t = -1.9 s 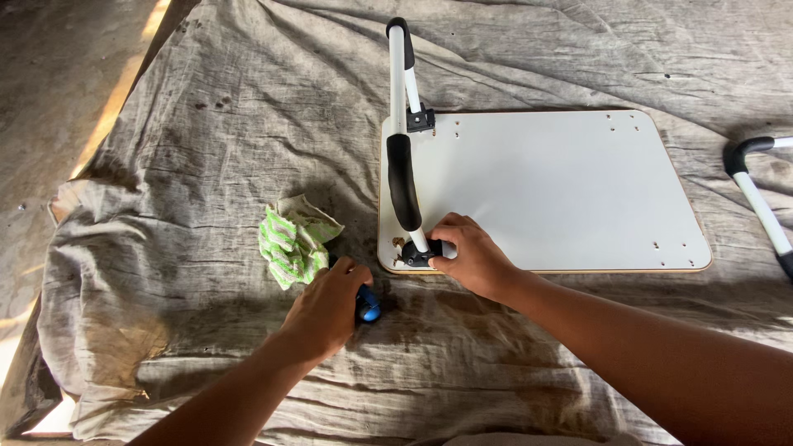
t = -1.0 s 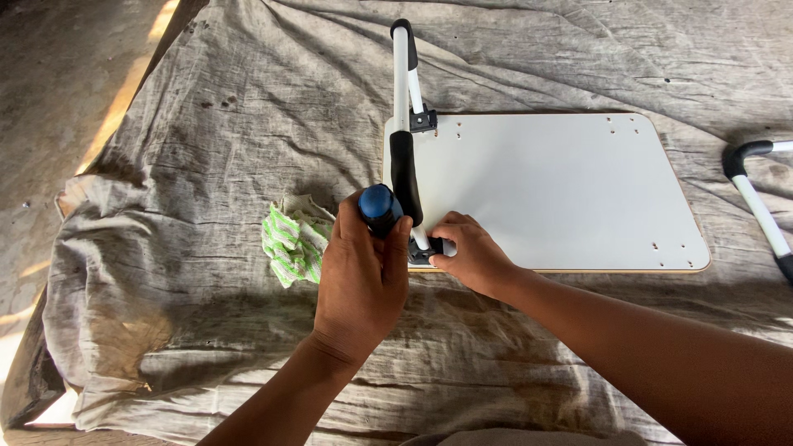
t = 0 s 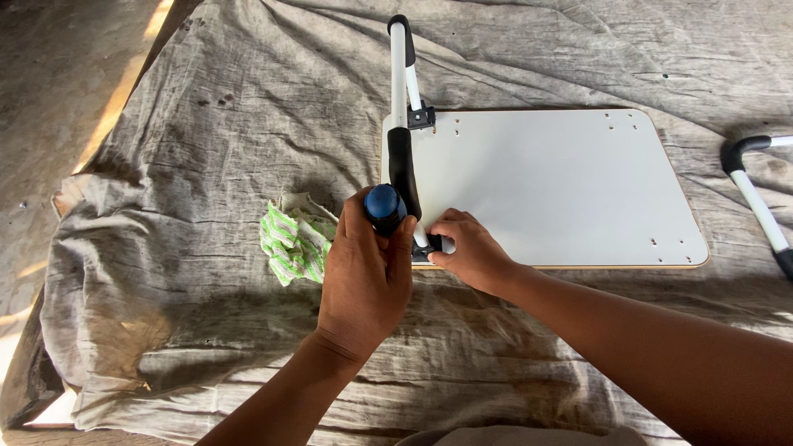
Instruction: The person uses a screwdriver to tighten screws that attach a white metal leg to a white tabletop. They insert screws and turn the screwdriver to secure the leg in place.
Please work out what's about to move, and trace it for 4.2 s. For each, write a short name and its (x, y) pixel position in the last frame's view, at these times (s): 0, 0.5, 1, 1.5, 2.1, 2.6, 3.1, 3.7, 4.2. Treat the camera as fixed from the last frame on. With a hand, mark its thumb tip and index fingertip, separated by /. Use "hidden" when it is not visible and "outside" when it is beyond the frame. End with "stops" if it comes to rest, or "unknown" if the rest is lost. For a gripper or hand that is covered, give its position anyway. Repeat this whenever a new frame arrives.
blue and black screwdriver: (385, 209) (387, 207) (387, 208) (385, 207) (386, 207) (386, 207) (390, 206) (399, 221) (408, 211)
left hand: (410, 222)/(388, 201) (411, 220)/(392, 205) (410, 221)/(391, 205) (411, 218)/(391, 206) (411, 217)/(391, 204) (411, 220)/(391, 208) (414, 218)/(393, 207) (420, 241)/(399, 214) (439, 228)/(395, 224)
right hand: (432, 258)/(432, 243) (419, 263)/(429, 239) (416, 258)/(428, 230) (416, 258)/(427, 230) (416, 258)/(426, 230) (417, 259)/(427, 233) (424, 259)/(428, 237) (408, 221)/(367, 197) (392, 234)/(404, 206)

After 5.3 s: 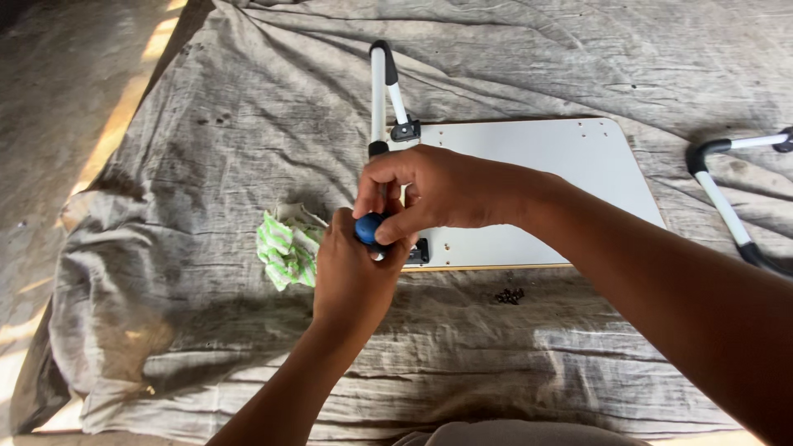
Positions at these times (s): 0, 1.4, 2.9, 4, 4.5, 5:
blue and black screwdriver: (370, 233) (366, 231) (399, 235) (371, 212) (374, 221) (385, 221)
white metal leg with black corners: (378, 144) (394, 154) (379, 150) stops
left hand: (415, 232)/(370, 231) (399, 233)/(374, 224) (415, 256)/(401, 235) (395, 224)/(371, 212) (408, 225)/(376, 223) (409, 229)/(383, 214)
right hand: (378, 242)/(370, 226) (414, 270)/(421, 245) (393, 234)/(364, 224) (375, 221)/(360, 202) (377, 227)/(357, 212) (393, 223)/(363, 211)

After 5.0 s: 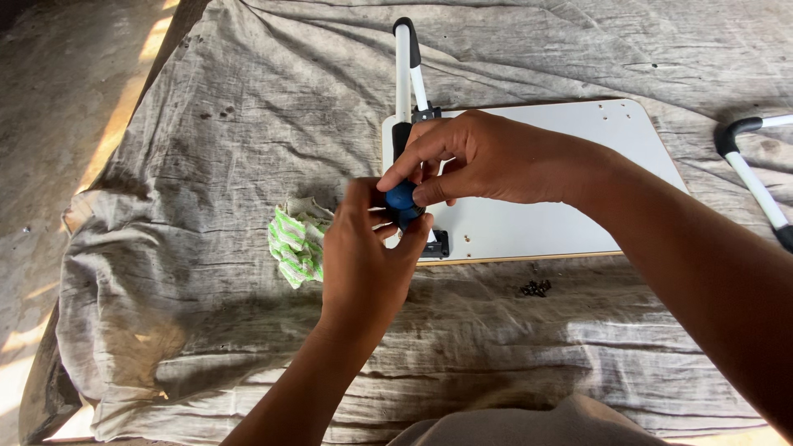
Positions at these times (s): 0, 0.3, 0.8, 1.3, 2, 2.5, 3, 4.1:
blue and black screwdriver: (403, 204) (405, 209) (408, 206) (413, 215) (423, 210) (422, 209) (409, 207) (409, 203)
white metal leg with black corners: (401, 125) (401, 125) (401, 125) (386, 122) (390, 123) (382, 125) stops
left hand: (429, 213)/(399, 198) (444, 222)/(398, 204) (437, 216)/(402, 210) (441, 222)/(409, 212) (450, 220)/(417, 210) (443, 223)/(418, 205) (442, 211)/(409, 201) (434, 216)/(402, 197)
right hand: (413, 206)/(380, 194) (413, 213)/(388, 196) (433, 136)/(416, 122) (372, 128)/(375, 137) (381, 128)/(383, 138) (406, 146)/(379, 127) (411, 221)/(416, 205) (407, 222)/(403, 193)

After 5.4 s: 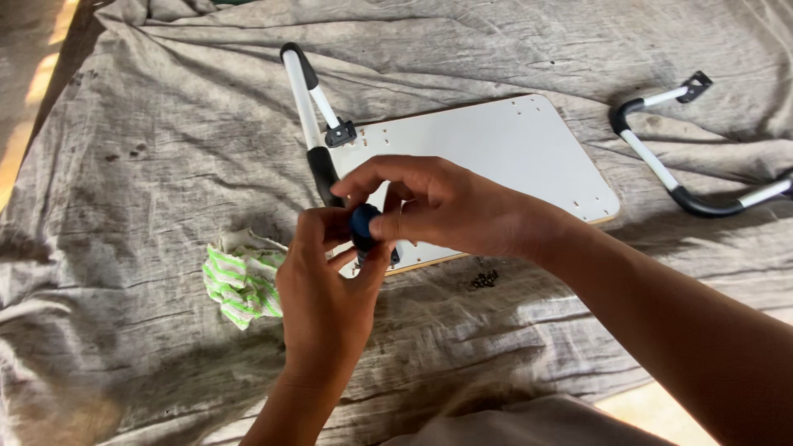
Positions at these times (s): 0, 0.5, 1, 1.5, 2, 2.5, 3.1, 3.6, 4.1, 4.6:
left hand: (391, 236)/(354, 219) (386, 235)/(351, 222) (390, 236)/(358, 224) (390, 233)/(357, 219) (392, 240)/(359, 228) (385, 235)/(351, 233) (383, 234)/(345, 227) (380, 235)/(339, 224) (381, 237)/(363, 232) (383, 236)/(357, 217)
right hand: (371, 229)/(345, 202) (370, 226)/(359, 209) (356, 238)/(351, 224) (356, 237)/(355, 219) (370, 228)/(351, 225) (354, 242)/(350, 226) (347, 245)/(343, 221) (360, 226)/(334, 213) (368, 226)/(332, 214) (371, 227)/(339, 205)

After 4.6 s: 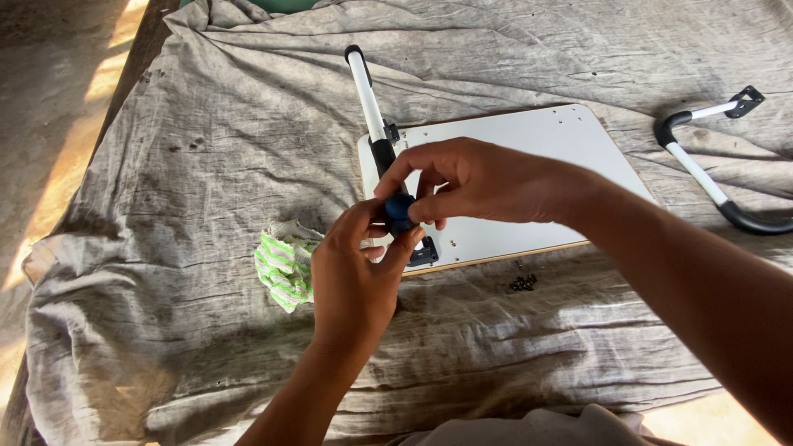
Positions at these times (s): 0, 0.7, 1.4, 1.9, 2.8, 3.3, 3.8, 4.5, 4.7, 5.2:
right hand: (411, 218)/(381, 196) (400, 221)/(379, 200) (404, 227)/(382, 210) (400, 226)/(372, 208) (395, 224)/(383, 205) (392, 225)/(383, 204) (395, 233)/(368, 203) (394, 218)/(381, 202) (379, 220)/(378, 204) (391, 229)/(384, 206)

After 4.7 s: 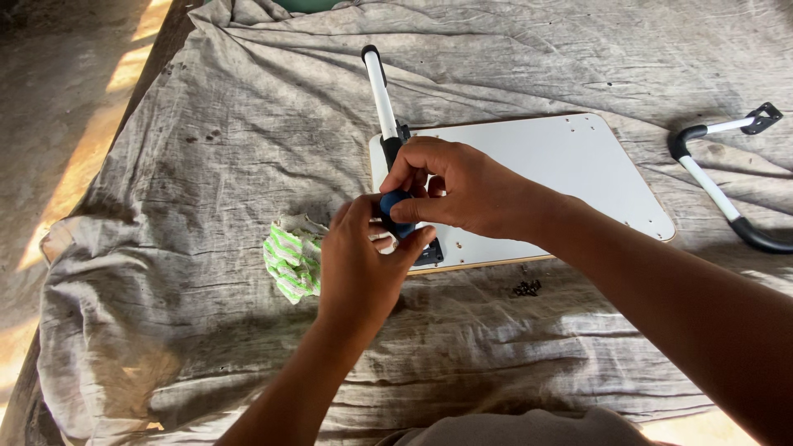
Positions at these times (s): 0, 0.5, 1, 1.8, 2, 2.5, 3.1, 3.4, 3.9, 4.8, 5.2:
left hand: (433, 229)/(396, 210) (424, 229)/(409, 213) (422, 223)/(397, 219) (421, 220)/(398, 217) (420, 224)/(400, 210) (424, 222)/(397, 220) (425, 226)/(395, 227) (431, 232)/(394, 236) (426, 233)/(402, 229) (426, 225)/(397, 242) (415, 224)/(392, 230)
right hand: (392, 214)/(392, 200) (403, 224)/(397, 201) (404, 212)/(376, 193) (399, 214)/(391, 198) (391, 217)/(391, 199) (401, 217)/(385, 201) (401, 226)/(370, 199) (403, 224)/(371, 201) (397, 220)/(389, 208) (398, 224)/(374, 203) (384, 222)/(381, 193)

